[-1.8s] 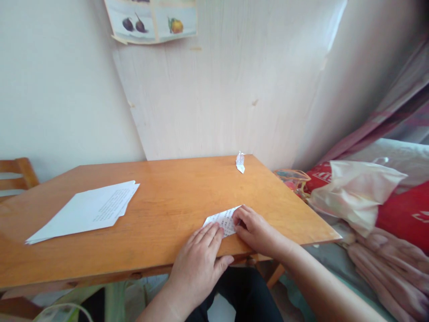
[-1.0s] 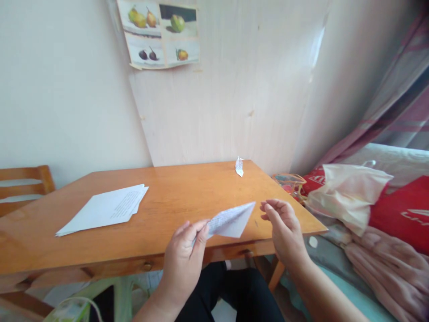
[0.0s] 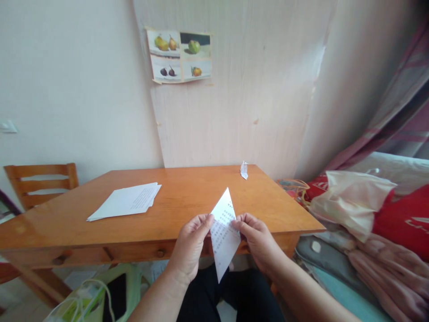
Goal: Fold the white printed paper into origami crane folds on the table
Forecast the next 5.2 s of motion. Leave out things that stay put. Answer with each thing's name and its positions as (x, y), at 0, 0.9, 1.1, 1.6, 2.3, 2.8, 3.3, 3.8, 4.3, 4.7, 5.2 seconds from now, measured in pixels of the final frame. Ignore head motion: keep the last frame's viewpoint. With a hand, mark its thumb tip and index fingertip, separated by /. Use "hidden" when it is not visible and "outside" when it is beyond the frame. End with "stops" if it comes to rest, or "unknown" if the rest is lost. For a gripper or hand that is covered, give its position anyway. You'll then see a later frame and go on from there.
folded white printed paper: (225, 233) (221, 231) (220, 231) (220, 230) (226, 226) (228, 211) (234, 228) (232, 241) (229, 244) (228, 236) (229, 214)
left hand: (214, 217)/(218, 223) (210, 217)/(211, 224) (209, 216)/(211, 223) (209, 216)/(211, 223) (216, 221)/(217, 223) (214, 219)/(216, 222) (208, 218)/(213, 216) (217, 223)/(217, 221) (220, 228)/(215, 218) (215, 221)/(221, 218) (213, 222)/(219, 217)
right hand: (234, 221)/(238, 230) (237, 221)/(235, 239) (237, 223)/(235, 238) (231, 232)/(231, 232) (239, 220)/(237, 230) (242, 218)/(242, 230) (248, 224)/(244, 224) (247, 229)/(244, 228) (245, 232)/(245, 229) (243, 234)/(243, 231) (244, 220)/(248, 228)

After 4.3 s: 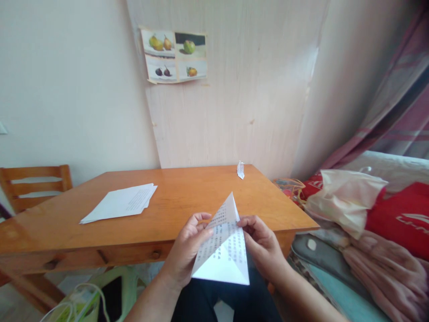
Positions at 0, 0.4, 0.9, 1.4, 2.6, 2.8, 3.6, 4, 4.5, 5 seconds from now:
folded white printed paper: (224, 244) (223, 235) (224, 214) (220, 217) (220, 224) (219, 224) (219, 230) (216, 225) stops
left hand: (215, 228)/(210, 219) (210, 221)/(216, 218) (208, 222)/(215, 217) (216, 227)/(219, 216) (208, 226)/(211, 223) (205, 225)/(208, 222) stops
right hand: (240, 232)/(240, 229) (238, 234)/(238, 231) (239, 219)/(243, 227) (238, 222)/(239, 214) (237, 228)/(233, 231) (240, 230)/(233, 225) (241, 235)/(237, 222) (238, 234)/(238, 221) (237, 232)/(237, 212) (240, 229)/(236, 214)

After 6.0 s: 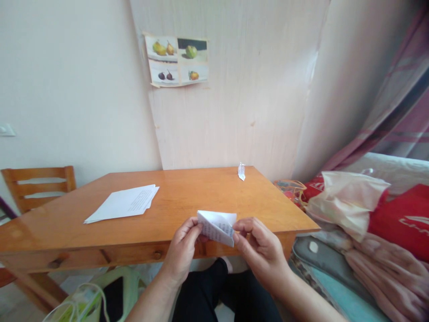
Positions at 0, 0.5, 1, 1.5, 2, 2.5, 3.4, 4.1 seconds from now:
folded white printed paper: (218, 226) (219, 231) (220, 233) (220, 237) (220, 238) stops
left hand: (204, 225)/(208, 224) (204, 226)/(209, 226) (204, 226)/(209, 228) (208, 227)/(213, 230) (210, 226)/(216, 227) (212, 225)/(214, 222) (205, 228)/(203, 226) (204, 229)/(201, 226)
right hand: (237, 237)/(235, 231) (238, 229)/(233, 226) (238, 231)/(232, 230) (235, 240)/(229, 234) (235, 241)/(237, 242) (237, 237)/(237, 248) (235, 237)/(235, 248) (232, 250)/(231, 240)

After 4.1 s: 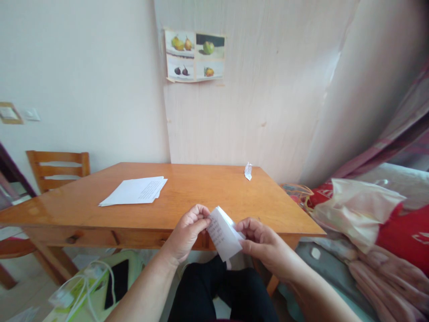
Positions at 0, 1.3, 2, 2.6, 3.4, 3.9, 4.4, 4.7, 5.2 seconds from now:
folded white printed paper: (225, 233) (228, 228) (216, 213) (221, 218) (228, 220) (232, 200) (228, 192) (226, 192) (225, 195)
left hand: (210, 221)/(208, 218) (217, 231)/(224, 231) (206, 216)/(209, 214) (202, 207)/(212, 208) (204, 209)/(204, 210) (216, 191)/(215, 189) (215, 180)/(215, 179) (215, 182)/(213, 177) (212, 181)/(210, 176)
right hand: (238, 243)/(237, 234) (237, 234)/(236, 230) (244, 228)/(245, 209) (247, 217)/(244, 209) (249, 217)/(249, 226) (243, 196)/(245, 202) (244, 183)/(242, 195) (238, 177)/(239, 189) (238, 189)/(235, 187)

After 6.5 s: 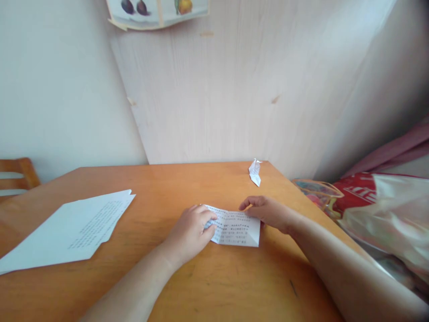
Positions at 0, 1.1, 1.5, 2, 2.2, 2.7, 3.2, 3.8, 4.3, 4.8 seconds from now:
folded white printed paper: (229, 226) (229, 225) (229, 224) (227, 222) (225, 221) (234, 229) (237, 248) (223, 217) (216, 210) (220, 214)
left hand: (214, 226)/(218, 222) (214, 234)/(223, 226) (214, 235)/(216, 214) (215, 233)/(218, 216) (217, 233)/(221, 218) (212, 226)/(215, 208) (211, 229)/(218, 213) (219, 231)/(227, 227) (215, 223)/(222, 215) (212, 223)/(199, 191)
right hand: (246, 215)/(241, 212) (249, 207)/(244, 209) (250, 212)/(244, 210) (250, 214)/(244, 213) (251, 220)/(244, 217) (250, 220)/(243, 219) (249, 233)/(238, 225) (243, 210)/(245, 218) (237, 215)/(233, 210) (237, 217)/(246, 224)

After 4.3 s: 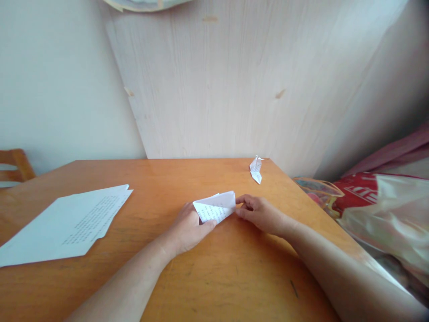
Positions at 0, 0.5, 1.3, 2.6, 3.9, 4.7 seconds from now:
folded white printed paper: (216, 207) (220, 211) (225, 217) (221, 221) (221, 229) (221, 230)
left hand: (215, 221)/(222, 213) (211, 220)/(198, 188) (212, 228)/(219, 226) (205, 222)/(214, 218) (202, 226)/(215, 220) (211, 213)/(214, 217)
right hand: (237, 213)/(234, 208) (237, 215)/(246, 222) (244, 206)/(234, 202) (248, 222)/(231, 208) (236, 221)/(231, 223) (228, 212)/(232, 218)

